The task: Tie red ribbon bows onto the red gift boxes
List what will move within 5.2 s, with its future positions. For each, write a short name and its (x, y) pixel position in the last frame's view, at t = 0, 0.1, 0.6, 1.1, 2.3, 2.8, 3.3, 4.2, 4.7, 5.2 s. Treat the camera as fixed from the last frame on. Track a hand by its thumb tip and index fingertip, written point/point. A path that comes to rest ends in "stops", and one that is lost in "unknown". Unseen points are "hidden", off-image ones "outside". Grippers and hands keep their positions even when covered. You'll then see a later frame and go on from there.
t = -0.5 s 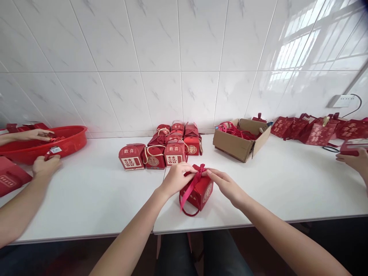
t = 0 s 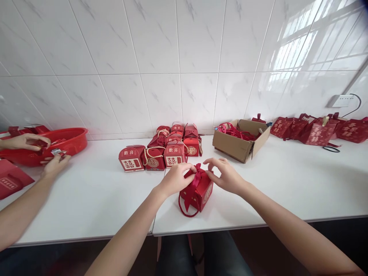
left hand: (194, 175)/(197, 175) (194, 175)/(197, 175) (193, 174)/(198, 176) (187, 173)/(192, 175) (197, 167)/(191, 174) (201, 175)/(186, 174) (202, 177)/(186, 178) (194, 181)/(188, 179) (191, 173)/(193, 176) (188, 178)/(183, 180)
right hand: (208, 173)/(204, 166) (207, 175)/(205, 171) (199, 171)/(197, 170) (206, 174)/(194, 177) (204, 172)/(199, 172) (202, 167)/(201, 167) (204, 169)/(205, 170) (199, 178)/(201, 181) (200, 177)/(201, 182) (195, 174)/(196, 180)

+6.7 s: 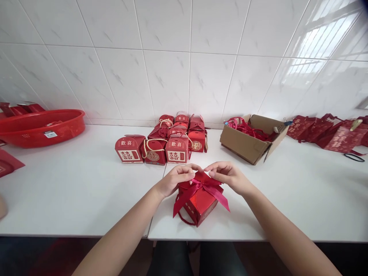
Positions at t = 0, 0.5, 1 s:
left hand: (196, 176)/(189, 185) (201, 180)/(184, 180) (204, 185)/(185, 183)

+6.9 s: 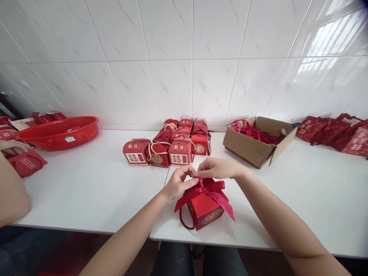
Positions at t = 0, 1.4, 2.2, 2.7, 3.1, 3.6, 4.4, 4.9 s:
red gift box with ribbon bow: (204, 205) (200, 194) (199, 192) (199, 193) (199, 193) (198, 193) (199, 196) (199, 198)
left hand: (199, 179)/(195, 179) (196, 172)/(190, 172) (192, 170)/(190, 171) (188, 167)/(186, 166) (189, 168)/(190, 168) (192, 169)/(193, 175) (193, 170)/(195, 176) (192, 166)/(199, 173)
right hand: (195, 178)/(212, 178) (195, 164)/(207, 167) (192, 164)/(204, 169) (192, 168)/(196, 173) (192, 166)/(195, 170) (207, 177)/(209, 178) (212, 182)/(219, 180) (196, 179)/(213, 173)

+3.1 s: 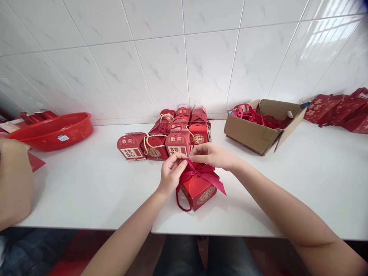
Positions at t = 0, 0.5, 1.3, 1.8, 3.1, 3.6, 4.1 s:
left hand: (187, 161)/(188, 161) (189, 162)/(191, 167) (190, 163)/(194, 169) (189, 159)/(198, 165) (190, 160)/(184, 170) (176, 152)/(184, 165) (174, 154)/(192, 162)
right hand: (189, 159)/(193, 162) (205, 170)/(209, 170) (212, 175)/(220, 172) (194, 172)/(213, 164) (192, 174)/(211, 171) (196, 164)/(201, 164) (194, 165)/(194, 162)

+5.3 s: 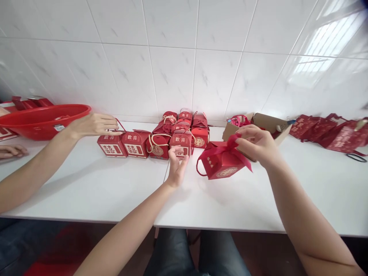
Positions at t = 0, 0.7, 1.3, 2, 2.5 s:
red gift box with ribbon bow: (223, 160) (310, 156) (280, 152) (208, 161) (212, 155)
left hand: (186, 156)/(181, 150) (199, 163)/(193, 155) (206, 169)/(203, 163) (194, 154)/(193, 158) (192, 154)/(191, 156)
right hand: (236, 140)/(234, 140) (326, 135)/(332, 137) (302, 127)/(297, 130) (214, 139)/(211, 141) (218, 135)/(215, 135)

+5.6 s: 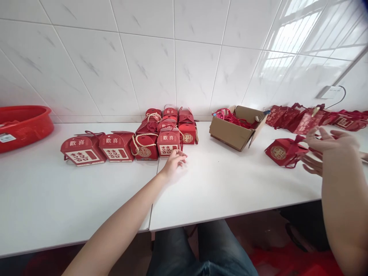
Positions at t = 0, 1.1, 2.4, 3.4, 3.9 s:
red double-happiness gift box: (117, 146) (116, 147) (151, 146) (143, 147) (143, 147)
red double-happiness gift box: (83, 150) (83, 150) (83, 150) (84, 147) (109, 159)
red gift box with gold emblem and cream cord: (146, 146) (146, 146) (175, 146) (168, 146) (168, 146)
red double-happiness gift box: (169, 143) (169, 143) (196, 143) (189, 145) (189, 145)
left hand: (185, 157)/(181, 155) (125, 154)/(125, 147) (161, 156)/(145, 136) (107, 142)/(76, 143) (121, 168)/(68, 154)

